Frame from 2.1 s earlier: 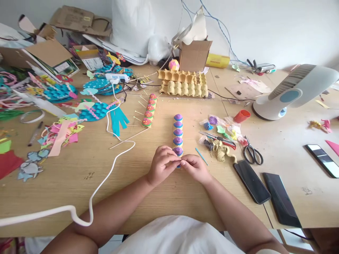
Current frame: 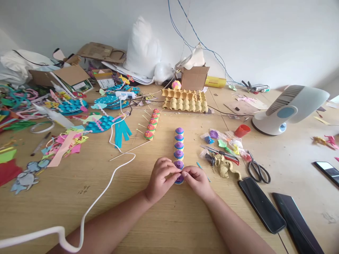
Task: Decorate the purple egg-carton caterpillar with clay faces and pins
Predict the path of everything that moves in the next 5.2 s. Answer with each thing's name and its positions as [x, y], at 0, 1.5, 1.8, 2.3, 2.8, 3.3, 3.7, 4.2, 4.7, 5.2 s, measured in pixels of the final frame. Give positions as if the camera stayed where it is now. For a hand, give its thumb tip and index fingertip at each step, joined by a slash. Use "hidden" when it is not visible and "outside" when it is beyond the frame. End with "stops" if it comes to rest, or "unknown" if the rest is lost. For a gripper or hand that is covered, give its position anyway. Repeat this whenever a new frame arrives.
small bit of black clay: [181, 171] [182, 173] [182, 172] [181, 171] [186, 169] [190, 171] [187, 170] [184, 169] stops
right hand: [182, 172]/[180, 176] [182, 172]/[180, 178] [188, 168]/[180, 167] [181, 174]/[180, 173] [186, 168]/[184, 178] [187, 166]/[186, 172] [185, 168]/[184, 173] [185, 168]/[183, 173] [184, 167]/[181, 176] [184, 170]/[179, 176]

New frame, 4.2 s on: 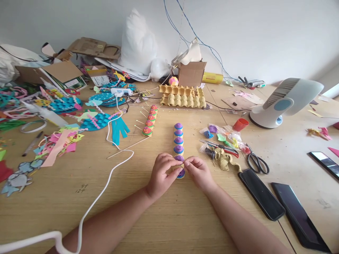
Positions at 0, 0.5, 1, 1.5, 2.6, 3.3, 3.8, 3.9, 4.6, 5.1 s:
right hand: [185, 161]/[184, 167] [185, 161]/[181, 170] [185, 163]/[179, 170] [182, 166]/[181, 166] [179, 172]/[177, 162] [181, 168]/[179, 168] [179, 173]/[181, 170] [181, 171]/[181, 170] stops

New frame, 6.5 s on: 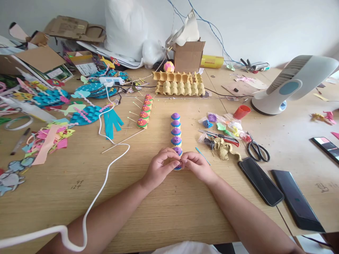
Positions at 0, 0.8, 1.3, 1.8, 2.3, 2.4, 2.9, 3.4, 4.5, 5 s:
left hand: [178, 161]/[179, 160] [178, 160]/[179, 160] [178, 159]/[177, 159] [178, 159]/[177, 159] [175, 157]/[177, 158] [173, 155]/[176, 155] [175, 157]/[177, 155] stops
right hand: [181, 159]/[182, 167] [181, 158]/[180, 166] [180, 160]/[178, 164] [178, 161]/[177, 164] [179, 161]/[178, 162] [179, 160]/[178, 162] [181, 158]/[179, 159] [181, 158]/[179, 160] stops

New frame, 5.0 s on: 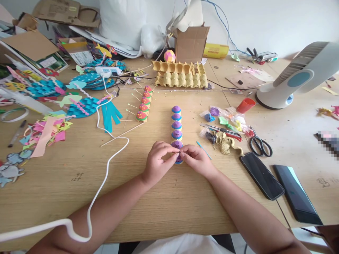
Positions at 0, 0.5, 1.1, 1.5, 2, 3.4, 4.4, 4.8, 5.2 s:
small bit of black clay: [180, 151] [180, 151] [181, 151] [181, 151] [181, 151] [181, 150] [181, 150] [183, 150] [187, 148]
right hand: [180, 153]/[178, 156] [179, 153]/[179, 156] [180, 153]/[180, 156] [179, 154]/[179, 157] [179, 153]/[180, 157] [180, 152]/[180, 156] [180, 152]/[181, 157] [183, 148]/[181, 153] [186, 144]/[183, 150]

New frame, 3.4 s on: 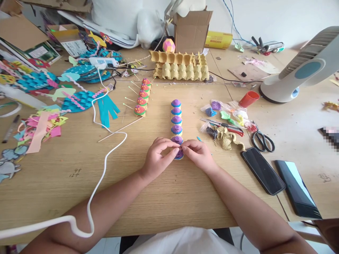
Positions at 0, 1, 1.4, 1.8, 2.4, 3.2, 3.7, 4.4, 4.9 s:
small bit of black clay: [181, 146] [181, 146] [183, 145] [188, 143] [180, 148] [180, 146] [194, 134] [180, 116] [179, 117]
left hand: [177, 148]/[179, 147] [177, 148]/[180, 147] [176, 146]/[179, 146] [175, 144]/[177, 144] [178, 149]/[179, 149] [176, 146]/[177, 148] [170, 135]/[170, 136] [174, 120]/[176, 121] [174, 120]/[175, 120]
right hand: [180, 148]/[180, 152] [180, 147]/[181, 152] [183, 144]/[181, 148] [186, 140]/[183, 146] [180, 148]/[181, 152] [181, 146]/[181, 152] [193, 132]/[191, 137] [181, 114]/[179, 118] [180, 115]/[178, 118]

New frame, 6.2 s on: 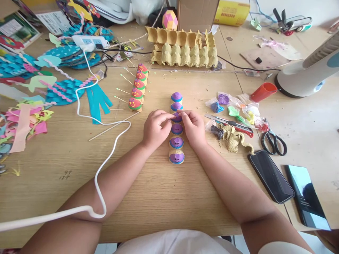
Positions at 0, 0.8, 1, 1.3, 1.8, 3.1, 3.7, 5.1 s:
left hand: [169, 120]/[175, 118] [169, 119]/[176, 115] [169, 118]/[176, 115] [168, 118]/[175, 114] [167, 119]/[175, 113] [169, 120]/[172, 115] [170, 116]/[173, 114] [165, 115]/[171, 110]

